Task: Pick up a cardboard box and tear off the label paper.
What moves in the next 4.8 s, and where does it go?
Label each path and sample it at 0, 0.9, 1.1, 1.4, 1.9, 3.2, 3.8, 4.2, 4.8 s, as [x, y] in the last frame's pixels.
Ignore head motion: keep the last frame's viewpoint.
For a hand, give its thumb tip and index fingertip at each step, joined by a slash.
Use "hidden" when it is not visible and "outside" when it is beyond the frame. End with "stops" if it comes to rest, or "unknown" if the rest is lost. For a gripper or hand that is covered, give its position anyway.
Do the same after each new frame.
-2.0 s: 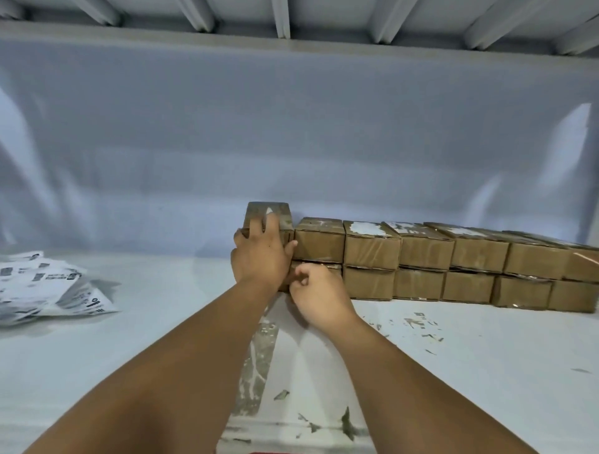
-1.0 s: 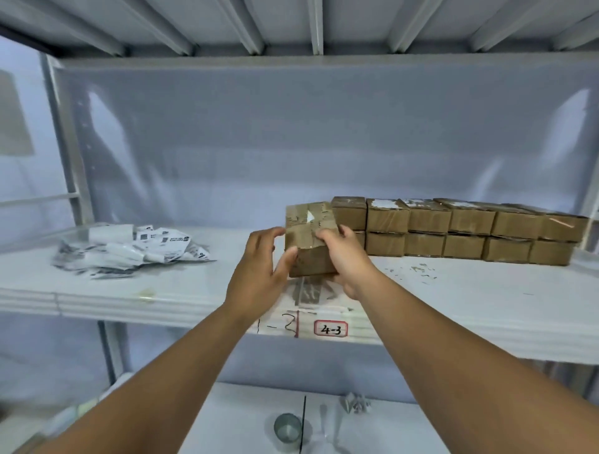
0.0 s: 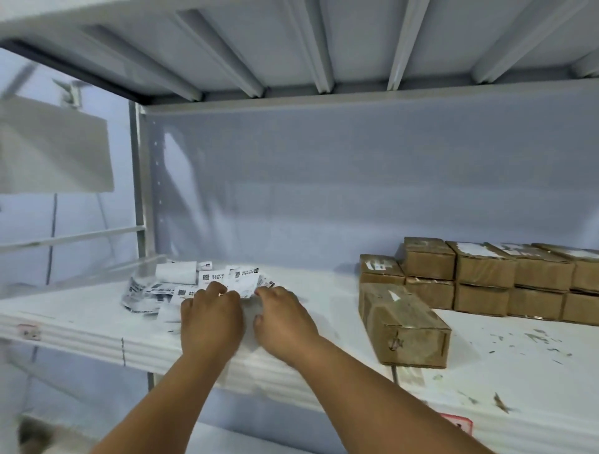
white printed shipping label: [245, 284] [277, 271] [287, 257] [335, 241] [401, 275] [362, 240] [391, 244] [394, 243] [400, 255]
left hand: [229, 324]/[230, 325] [268, 301]/[247, 270] [243, 292]/[247, 252] [307, 274]/[306, 265] [348, 297]/[351, 273] [407, 271]/[406, 263] [408, 266]/[418, 261] [402, 274]/[421, 277] [401, 277]/[412, 284]
right hand: [260, 311]/[257, 290] [271, 282]/[272, 288] [296, 283]/[297, 271] [346, 270]/[356, 227] [452, 237]/[443, 247] [412, 263]/[410, 262] [406, 268]/[409, 268] [403, 276]/[409, 281] [400, 275]/[406, 285]

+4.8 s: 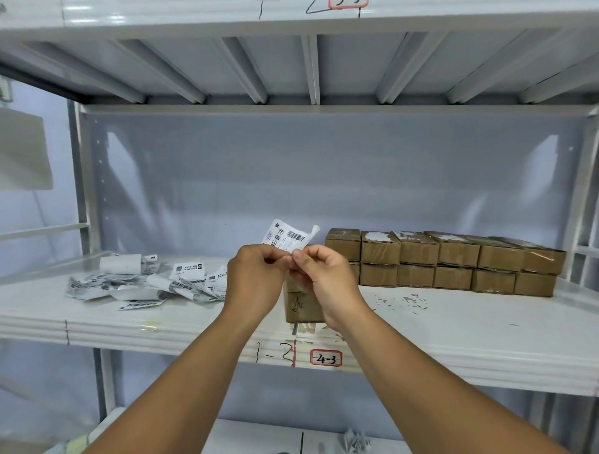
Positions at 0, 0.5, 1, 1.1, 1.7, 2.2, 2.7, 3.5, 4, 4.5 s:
white printed shipping label: [288, 238] [284, 251] [290, 246] [289, 251] [289, 254] [277, 239] [275, 240] [286, 263] [285, 275] [288, 264]
left hand: [289, 253]/[296, 258] [288, 271]/[293, 275] [281, 260]/[288, 266] [282, 260]/[289, 265] [281, 272]/[290, 279] [286, 247]/[292, 257] [289, 253]/[291, 255] [280, 260]/[289, 267] [272, 260]/[283, 265] [270, 254]/[288, 257]
right hand: [291, 252]/[292, 259] [290, 263]/[292, 270] [286, 255]/[284, 266] [289, 257]/[285, 271] [288, 260]/[289, 272] [289, 244]/[289, 261] [287, 250]/[287, 261] [292, 262]/[291, 272] [301, 266]/[301, 279] [289, 245]/[282, 265]

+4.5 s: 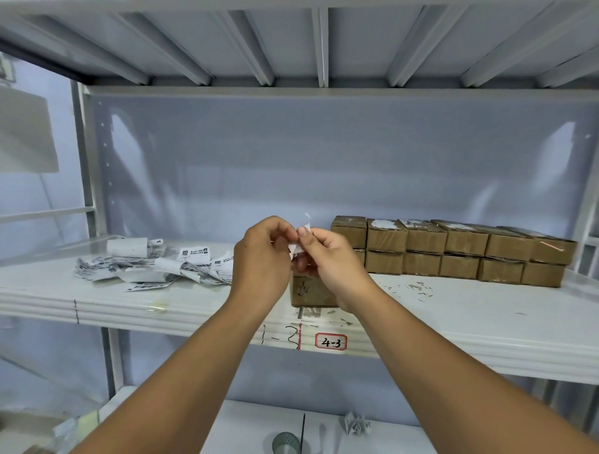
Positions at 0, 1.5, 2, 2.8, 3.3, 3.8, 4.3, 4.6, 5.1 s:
white printed shipping label: [296, 247] [301, 255] [299, 258] [299, 258] [304, 264] [302, 269] [299, 262] [228, 271] [295, 259]
left hand: [277, 237]/[295, 240] [305, 235]/[308, 243] [299, 231]/[299, 241] [287, 231]/[287, 242] [295, 232]/[302, 240] [295, 240]/[314, 224] [292, 237]/[289, 205] [293, 241]/[289, 202] [281, 239]/[275, 207]
right hand: [296, 228]/[290, 248] [302, 230]/[288, 245] [298, 228]/[285, 242] [308, 242]/[319, 263] [309, 235]/[311, 250] [304, 238]/[308, 261] [304, 237]/[301, 255] [302, 237]/[292, 255] [313, 241]/[309, 255]

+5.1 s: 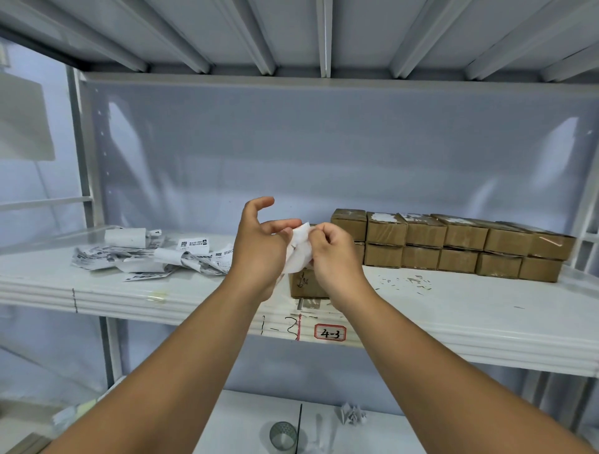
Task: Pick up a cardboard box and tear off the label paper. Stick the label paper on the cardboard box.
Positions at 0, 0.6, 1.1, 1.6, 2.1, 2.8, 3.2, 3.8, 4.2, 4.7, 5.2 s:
white printed shipping label: [296, 250] [299, 244] [288, 260] [293, 259] [288, 264] [280, 260] [280, 255] [274, 254] [272, 255] [269, 259] [192, 257]
white label backing paper: hidden hidden hidden hidden hidden [303, 254] [307, 253] [318, 254] [323, 259] [325, 265] [402, 260]
left hand: [282, 230]/[276, 198] [282, 231]/[301, 221] [294, 224]/[287, 216] [288, 208]/[291, 225] [290, 220]/[294, 231] [263, 226]/[269, 236] [256, 224]/[260, 236] [242, 225]/[247, 236] [238, 230]/[242, 241] [233, 236]/[232, 246] [163, 239]/[177, 243]
right hand: [314, 233]/[309, 246] [317, 226]/[308, 238] [304, 218]/[301, 230] [297, 208]/[278, 230] [307, 219]/[305, 249] [323, 229]/[321, 256] [331, 228]/[329, 257] [346, 230]/[346, 261] [357, 236]/[357, 267] [361, 244]/[364, 274] [433, 254]/[418, 274]

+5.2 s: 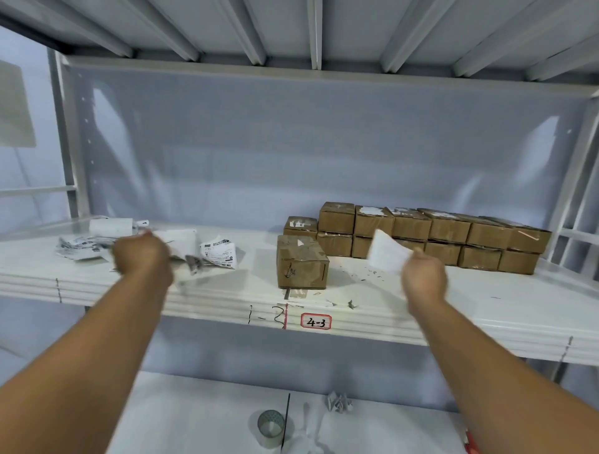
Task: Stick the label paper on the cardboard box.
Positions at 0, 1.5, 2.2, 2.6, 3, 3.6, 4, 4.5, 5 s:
white printed shipping label: [180, 247] [309, 210] [303, 212] [300, 223] [305, 231] [305, 233] [306, 234] [304, 236] [305, 239]
white label backing paper: [388, 253] [443, 288] stops
left hand: [150, 229]/[164, 233] [331, 215]/[322, 222] [333, 232]/[309, 236] [326, 244]/[318, 246] [322, 250]/[320, 245] [329, 251]/[329, 249] [326, 254]/[327, 245] [325, 253]/[329, 245] [328, 265]/[327, 255]
right hand: [416, 246]/[402, 265] [322, 211]/[340, 210] [313, 209]/[311, 213] [312, 225]/[314, 227] [317, 225]/[317, 228] [315, 228]/[316, 230] [318, 228]/[318, 230] [315, 228]/[315, 231] [309, 231]/[315, 230]

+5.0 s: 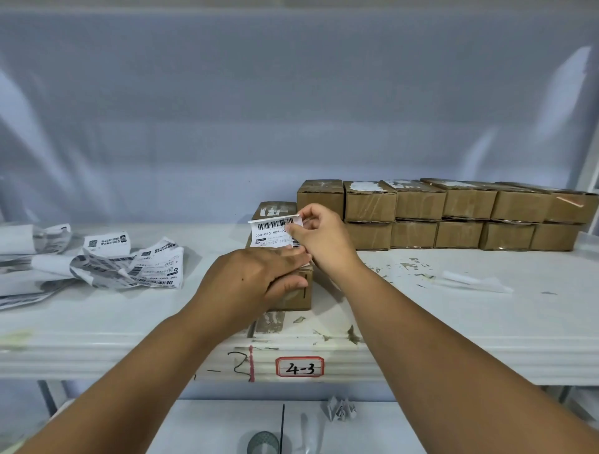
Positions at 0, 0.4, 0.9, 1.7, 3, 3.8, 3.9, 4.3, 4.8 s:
small brown cardboard box: [288, 290] [288, 290] [288, 290] [288, 290] [264, 266] [211, 249] [211, 248] [204, 244] [204, 247]
white printed shipping label: [276, 235] [277, 239] [279, 244] [300, 247] [263, 242] [217, 232] [216, 231] [211, 229] [211, 231]
small brown cardboard box with torn label remnants: [276, 209] [276, 209] [276, 209] [276, 209] [276, 209] [249, 228] [254, 221] [244, 223] [251, 231]
left hand: [311, 275]/[310, 257] [300, 273]/[313, 251] [311, 265]/[319, 252] [329, 266]/[312, 226] [261, 251]/[260, 240] [213, 254]/[225, 229] [213, 256]/[225, 227] [217, 252]/[220, 226] [216, 251]/[220, 233]
right hand: [283, 222]/[292, 220] [287, 233]/[298, 235] [285, 230]/[296, 229] [307, 226]/[294, 232] [287, 222]/[282, 232] [265, 231]/[247, 201] [263, 237]/[243, 207] [248, 224]/[251, 216] [244, 233]/[257, 214]

